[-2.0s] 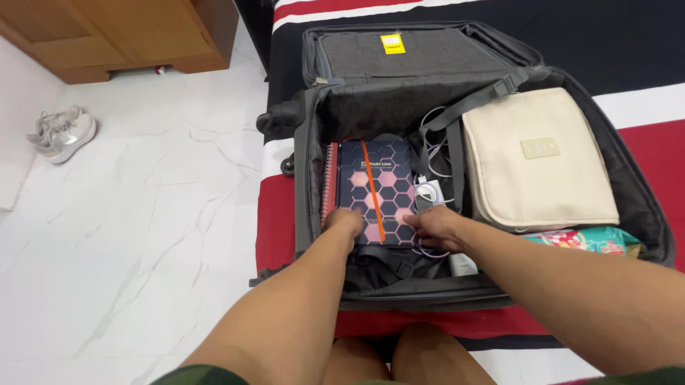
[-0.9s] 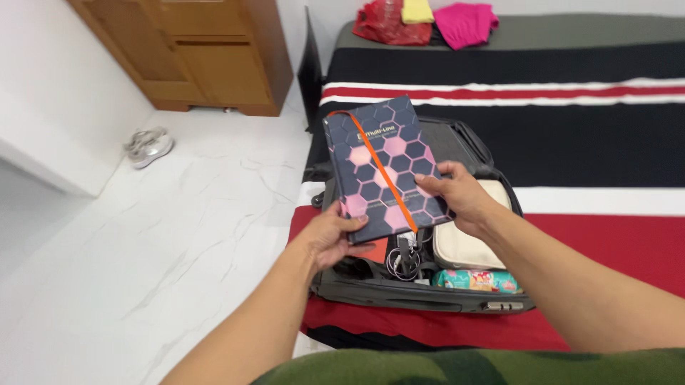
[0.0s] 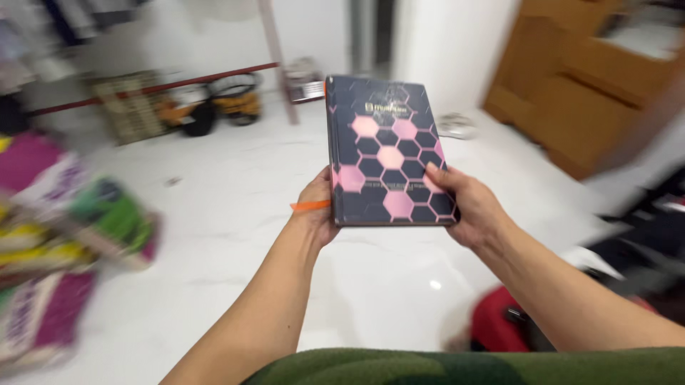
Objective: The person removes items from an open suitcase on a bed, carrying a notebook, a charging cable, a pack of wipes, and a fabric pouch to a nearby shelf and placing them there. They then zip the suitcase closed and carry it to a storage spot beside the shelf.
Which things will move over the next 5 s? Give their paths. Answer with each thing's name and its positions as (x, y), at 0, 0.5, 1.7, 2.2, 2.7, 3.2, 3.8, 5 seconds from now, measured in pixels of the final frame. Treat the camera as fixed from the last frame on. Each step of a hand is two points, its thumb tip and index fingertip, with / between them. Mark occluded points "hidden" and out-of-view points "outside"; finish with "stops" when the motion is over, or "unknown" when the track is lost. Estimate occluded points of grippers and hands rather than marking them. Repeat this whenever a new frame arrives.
navy notebook with pink hexagons: (390, 152) (90, 167) hidden hidden hidden hidden hidden hidden
left hand: (339, 173)/(350, 167) outside/(73, 220) unknown
right hand: (433, 165)/(417, 165) (153, 159)/(150, 164) outside unknown

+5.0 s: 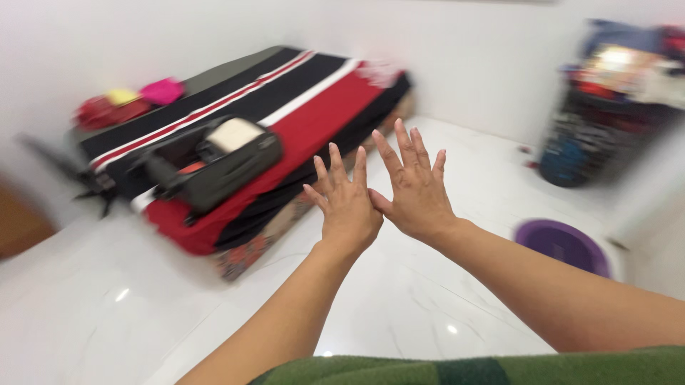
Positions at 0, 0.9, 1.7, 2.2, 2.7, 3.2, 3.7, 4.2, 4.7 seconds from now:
coral 2026 spiral notebook: (192, 168) (192, 168) (165, 187) (169, 189) (166, 154) (102, 128) (3, 217) outside hidden
left hand: (369, 202)/(360, 151) (185, 176)/(155, 162) (167, 187)/(159, 196) (171, 196)/(169, 205) (149, 170)/(161, 180) (95, 151)/(108, 157) (40, 241)/(62, 256) outside outside
right hand: (367, 196)/(376, 136) (192, 166)/(176, 135) (191, 185)/(197, 182) (179, 187)/(182, 194) (182, 147)/(182, 156) (129, 124)/(125, 132) (26, 199)/(20, 218) outside unknown

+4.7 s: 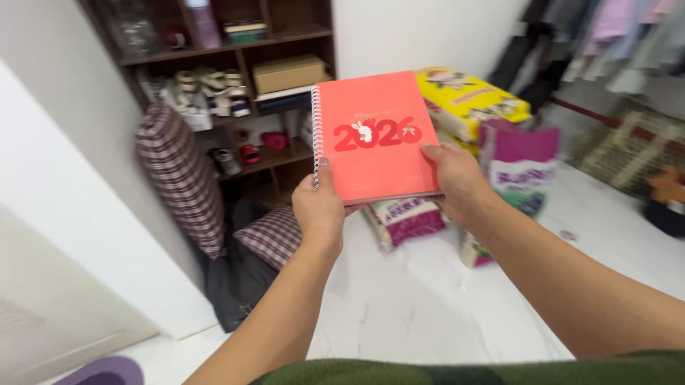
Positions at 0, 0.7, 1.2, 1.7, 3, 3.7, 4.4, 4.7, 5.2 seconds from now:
coral 2026 spiral notebook: (375, 137) (283, 63) (254, 35) (233, 12) (224, 3) stops
left hand: (325, 160)/(343, 176) (259, 80)/(263, 81) (237, 51)/(239, 51) (210, 27)/(214, 29) (232, 47)/(220, 29) (144, 119)/(80, 81) (171, 330)/(96, 373) outside unknown
right hand: (427, 146)/(416, 148) (320, 65)/(313, 72) (277, 36)/(274, 42) (244, 20)/(249, 9) (232, 42)/(229, 14) (138, 125)/(94, 81) (162, 341)/(54, 331) outside unknown

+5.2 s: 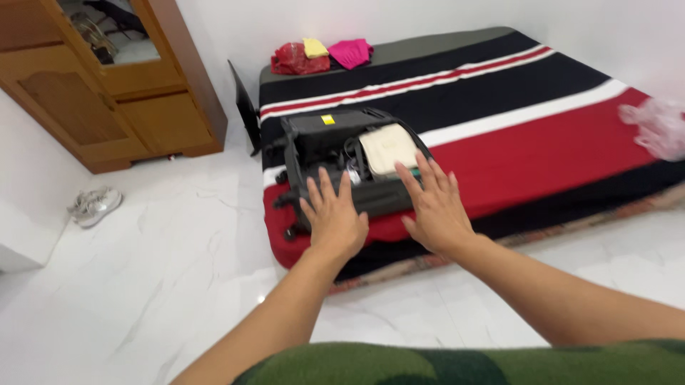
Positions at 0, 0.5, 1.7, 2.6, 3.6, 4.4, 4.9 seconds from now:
charger with coiled purple cable: (352, 176) (352, 176) (357, 143) (120, 179) hidden hidden hidden
left hand: (365, 217)/(343, 172) (338, 160)/(328, 148) (350, 134)/(352, 136) (82, 176)/(105, 170) unknown
right hand: (403, 221)/(397, 163) (378, 165)/(374, 134) (357, 166)/(358, 155) (153, 159)/(141, 178) unknown

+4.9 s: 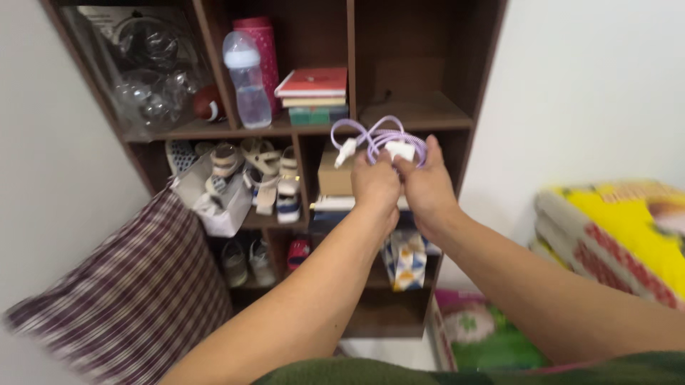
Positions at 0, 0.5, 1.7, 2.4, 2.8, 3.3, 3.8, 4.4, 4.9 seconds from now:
charger with coiled purple cable: (385, 145) (371, 117) (450, 170) stops
left hand: (384, 155)/(380, 151) (377, 126)/(381, 129) (287, 220)/(242, 181) unknown
right hand: (399, 161)/(428, 141) (382, 120)/(401, 109) (286, 212)/(280, 161) unknown

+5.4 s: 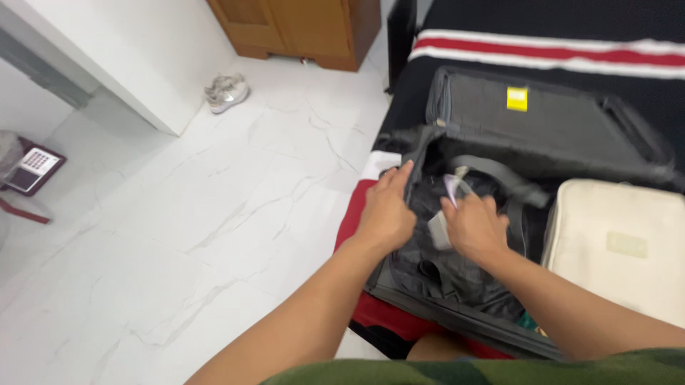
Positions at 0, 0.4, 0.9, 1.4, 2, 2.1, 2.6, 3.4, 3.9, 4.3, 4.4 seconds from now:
white charger with white cable: (449, 211) (314, 212) outside hidden hidden hidden hidden hidden hidden hidden hidden
left hand: (406, 209)/(408, 161) (256, 163)/(244, 132) unknown
right hand: (445, 204)/(459, 217) (241, 168)/(295, 203) unknown

